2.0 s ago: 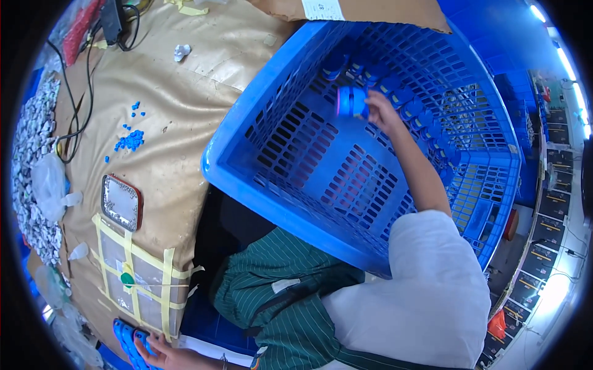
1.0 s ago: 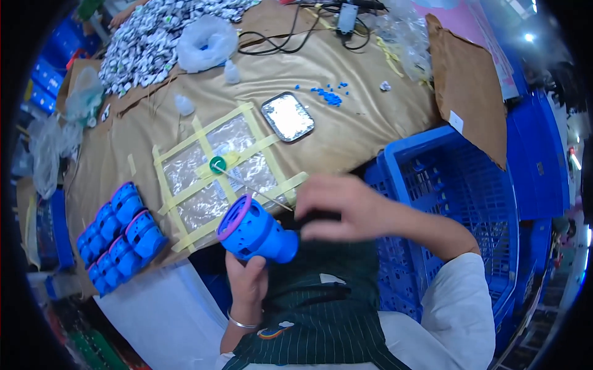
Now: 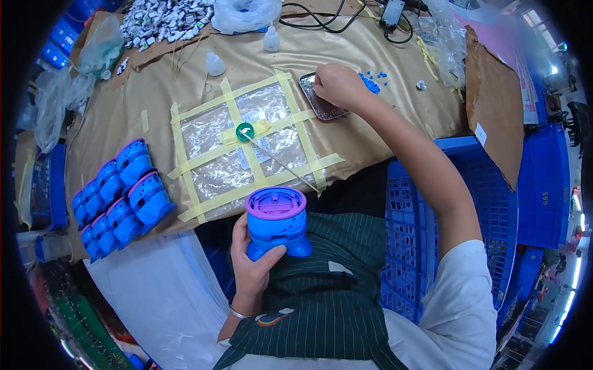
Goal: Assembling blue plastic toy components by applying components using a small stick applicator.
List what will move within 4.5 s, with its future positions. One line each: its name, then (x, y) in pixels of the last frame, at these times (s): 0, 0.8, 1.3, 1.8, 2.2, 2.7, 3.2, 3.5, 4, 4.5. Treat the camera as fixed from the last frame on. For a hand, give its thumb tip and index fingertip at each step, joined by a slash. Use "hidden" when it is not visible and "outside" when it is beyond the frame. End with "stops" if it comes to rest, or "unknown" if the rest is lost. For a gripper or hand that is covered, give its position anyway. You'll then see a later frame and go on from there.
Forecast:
blue toy body with pink rim: (277, 223) (297, 236) (297, 238) (209, 222) (103, 115) (122, 127) stops
blue toy body with pink rim: (440, 166) (440, 166) (440, 166) (440, 166) (440, 166) (440, 166) (436, 166) (432, 168) (473, 193) (344, 213)
left hand: (284, 249)/(256, 209) (310, 262)/(280, 217) (309, 264)/(280, 222) (213, 245)/(184, 216) (96, 124)/(96, 128) (97, 140)/(92, 129) (105, 147)/(87, 141) (109, 164)/(92, 151) (243, 207)/(239, 176) (339, 235)/(313, 194)
right hand: (320, 83)/(324, 83) (313, 215)/(316, 208) (316, 215)/(317, 210) (351, 186)/(349, 181) (427, 175)/(426, 174) (441, 220)/(440, 221) (431, 161)/(436, 171) (432, 162)/(435, 174) (466, 205)/(459, 193) (361, 223)/(356, 191)

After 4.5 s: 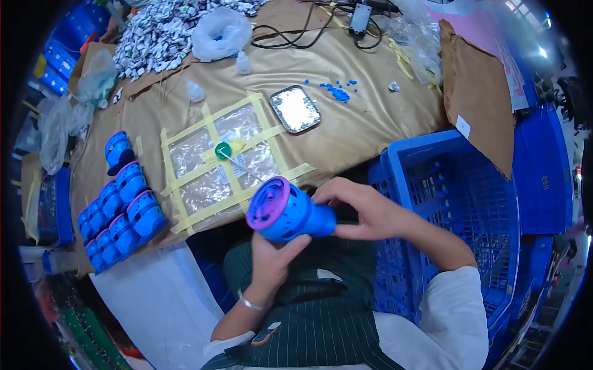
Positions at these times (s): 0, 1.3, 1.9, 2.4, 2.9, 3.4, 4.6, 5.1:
blue toy body with pink rim: (288, 213) (270, 231) (273, 236) (272, 235) (253, 232) (247, 229) (93, 173) hidden
left hand: (309, 239)/(285, 203) (289, 259)/(260, 218) (293, 261)/(262, 222) (286, 260)/(258, 225) (263, 253)/(242, 231) (256, 250)/(236, 233) (83, 194)/(80, 181) (96, 164)/(90, 160)
right hand: (333, 227)/(323, 196) (294, 213)/(296, 209) (292, 216)/(295, 210) (295, 208)/(295, 204) (316, 198)/(316, 195) (323, 197)/(322, 195) (439, 182)/(438, 185) (445, 254)/(443, 257)

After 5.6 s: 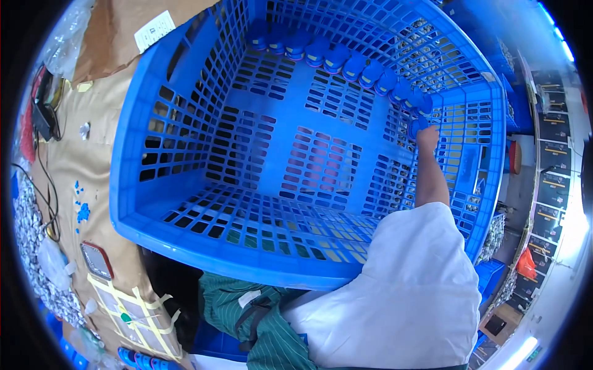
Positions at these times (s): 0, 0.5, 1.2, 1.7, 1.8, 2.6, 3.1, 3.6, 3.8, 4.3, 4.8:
blue toy body with pink rim: (419, 129) (412, 119) (300, 119) (149, 367) (152, 368) (156, 363) (157, 367) outside outside stops
left hand: (104, 344)/(98, 342) outside (159, 342)/(146, 335) (184, 350)/(162, 321) (188, 352)/(165, 325) (194, 344)/(172, 331) unknown
right hand: (420, 130)/(430, 128) (406, 122)/(417, 121) (334, 119)/(337, 77) (162, 316)/(147, 309) (136, 296)/(128, 289) (97, 229)/(94, 228) (95, 226)/(95, 224) (144, 317)/(141, 315) (166, 328)/(162, 327) (172, 325)/(164, 324) (171, 325)/(166, 322)

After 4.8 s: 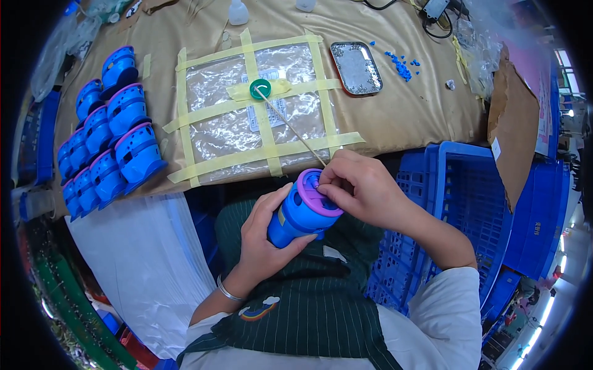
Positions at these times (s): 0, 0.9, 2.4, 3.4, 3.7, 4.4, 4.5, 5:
blue toy body with pink rim: (305, 210) (300, 212) (351, 171) (258, 176) (278, 198) (293, 205) stops
left hand: (314, 237)/(292, 187) (312, 239)/(289, 189) (313, 204)/(354, 175) (261, 207)/(221, 165) (277, 226)/(249, 180) (298, 237)/(270, 188) (299, 236)/(271, 188) (297, 237)/(273, 192)
right hand: (324, 189)/(330, 183) (323, 191)/(328, 185) (361, 122)/(337, 143) (339, 154)/(341, 149) (338, 159)/(341, 155) (321, 187)/(325, 182) stops

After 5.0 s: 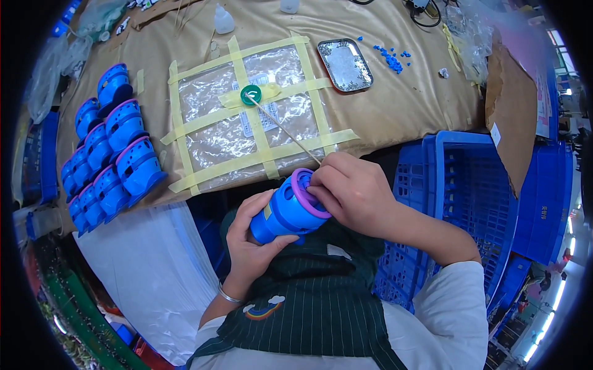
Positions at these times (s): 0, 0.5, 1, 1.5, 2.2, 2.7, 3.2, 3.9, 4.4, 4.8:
blue toy body with pink rim: (289, 209) (289, 209) (282, 202) (92, 123) (76, 135) hidden hidden hidden hidden hidden
blue toy body with pink rim: hidden hidden hidden hidden hidden hidden (443, 269) (442, 257) (434, 261) (449, 219)
left hand: (298, 237)/(271, 195) (296, 236)/(267, 195) (287, 235)/(255, 191) (75, 147)/(72, 140) (69, 137)/(65, 152) (61, 150)/(57, 155) (83, 83)/(71, 76) (67, 105)/(59, 97) (69, 149)/(60, 140) (379, 206)/(382, 177)
right hand: (317, 189)/(322, 183) (312, 189)/(319, 185) (315, 185)/(319, 181) (408, 150)/(411, 152) (460, 192)/(457, 194) (446, 228)/(446, 230) (424, 265)/(426, 265) (443, 255)/(445, 263) (432, 258)/(434, 267) (445, 233)/(446, 220)

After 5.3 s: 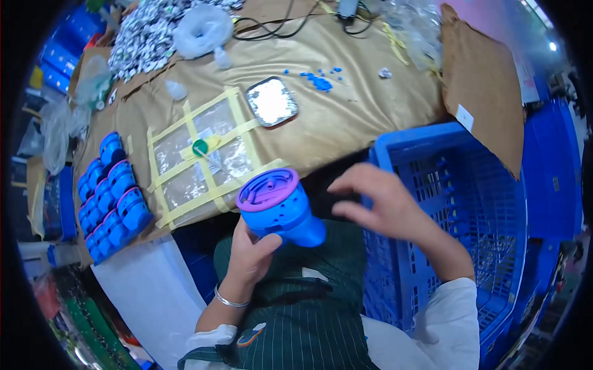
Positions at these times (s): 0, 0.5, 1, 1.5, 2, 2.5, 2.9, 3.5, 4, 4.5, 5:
blue toy body with pink rim: (279, 208) (261, 229) (260, 228) (257, 224) (256, 231) (255, 229) (257, 231) (249, 226) (92, 168) (129, 125) (125, 127)
left hand: (288, 247)/(274, 196) (272, 257)/(246, 211) (270, 256)/(247, 213) (266, 254)/(241, 208) (271, 255)/(243, 211) (270, 251)/(241, 210) (272, 252)/(241, 213) (257, 252)/(232, 212) (98, 176)/(101, 167) (125, 122)/(116, 120) (109, 122)/(95, 124)
right hand: (340, 207)/(338, 187) (290, 114)/(291, 113) (289, 114)/(290, 114) (267, 171)/(272, 166) (272, 210)/(272, 203) (268, 210)/(268, 204) (270, 212)/(273, 206) (272, 195)/(272, 190) (316, 170)/(320, 169) (406, 178)/(407, 179) (445, 267)/(444, 270)

